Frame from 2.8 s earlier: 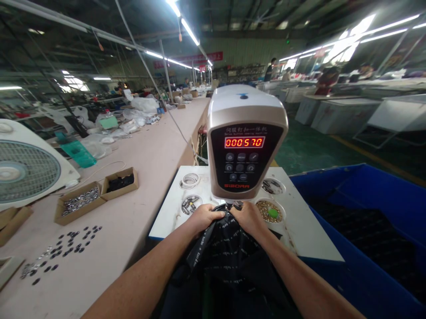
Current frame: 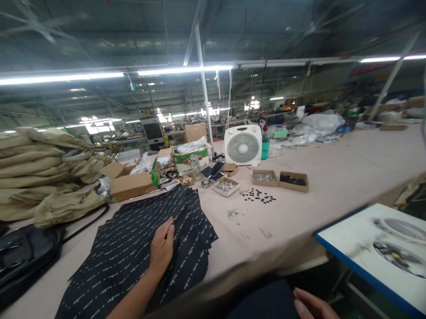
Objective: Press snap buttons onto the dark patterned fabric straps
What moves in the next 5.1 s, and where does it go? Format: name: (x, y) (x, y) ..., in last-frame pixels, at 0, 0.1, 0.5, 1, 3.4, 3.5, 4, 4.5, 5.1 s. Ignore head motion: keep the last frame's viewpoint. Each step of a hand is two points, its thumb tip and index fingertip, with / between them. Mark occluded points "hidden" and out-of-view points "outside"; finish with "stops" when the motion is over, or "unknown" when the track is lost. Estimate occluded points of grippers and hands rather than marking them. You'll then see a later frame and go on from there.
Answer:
dark patterned fabric piece: (143, 253) (156, 255) (239, 288) outside hidden hidden hidden (257, 289) outside
left hand: (171, 226)/(173, 220) (188, 239)/(192, 228) (237, 268)/(239, 238) (252, 272)/(259, 280) unknown

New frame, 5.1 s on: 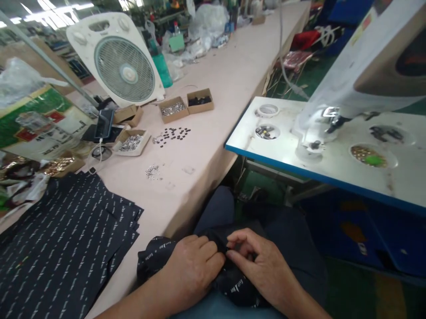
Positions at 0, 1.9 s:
dark patterned fabric piece: (216, 266) (217, 250)
left hand: (217, 260)/(219, 267) (227, 278)/(216, 270)
right hand: (231, 253)/(226, 244) (229, 262)/(215, 233)

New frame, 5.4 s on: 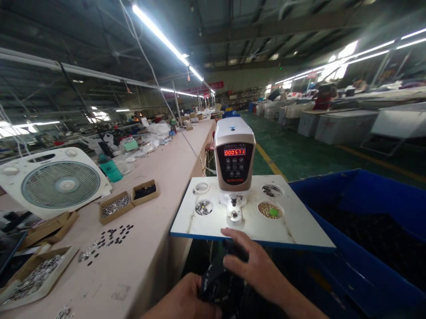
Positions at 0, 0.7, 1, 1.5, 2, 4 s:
dark patterned fabric piece: (225, 288) (235, 265) (234, 253) (234, 255) (234, 256) hidden
left hand: (224, 311)/(219, 305) (234, 227)/(234, 229) (234, 214)/(232, 216) (233, 211)/(229, 215) (229, 211)/(226, 214) outside
right hand: (226, 254)/(224, 231) (237, 220)/(241, 229) (237, 207)/(240, 214) (237, 206)/(239, 211) (238, 207)/(238, 208) outside

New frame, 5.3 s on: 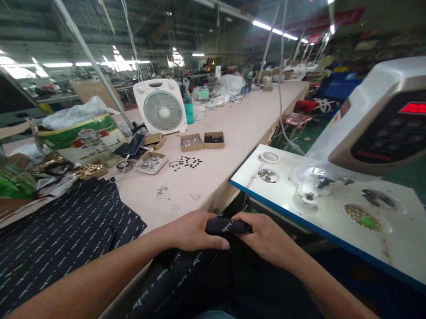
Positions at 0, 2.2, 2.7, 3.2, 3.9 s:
dark patterned fabric piece: (193, 261) (224, 220) (223, 243) (230, 276) (234, 281)
black snap button cap: hidden (191, 165) (206, 184) (214, 212) (236, 285)
left hand: (225, 244)/(220, 237) (220, 236)/(223, 236) (214, 254)/(209, 248) (226, 270)/(229, 272) (228, 287)/(232, 288)
right hand: (236, 228)/(229, 230) (195, 167)/(194, 168) (208, 185)/(207, 187) (239, 267)/(238, 259) (242, 289)/(234, 268)

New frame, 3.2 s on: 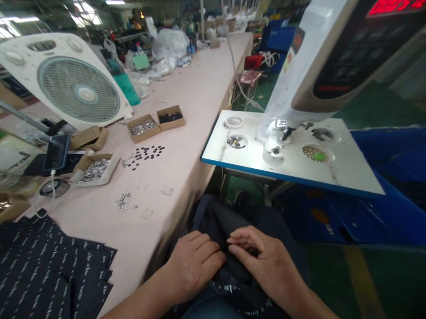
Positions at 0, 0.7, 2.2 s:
dark patterned fabric piece: (226, 261) (232, 264) (212, 266)
black snap button cap: (193, 201) (234, 266) hidden
left hand: (221, 260)/(225, 258) (228, 276)/(232, 272) (222, 270)/(220, 267)
right hand: (233, 246)/(230, 240) (241, 266)/(228, 251) (235, 265)/(216, 241)

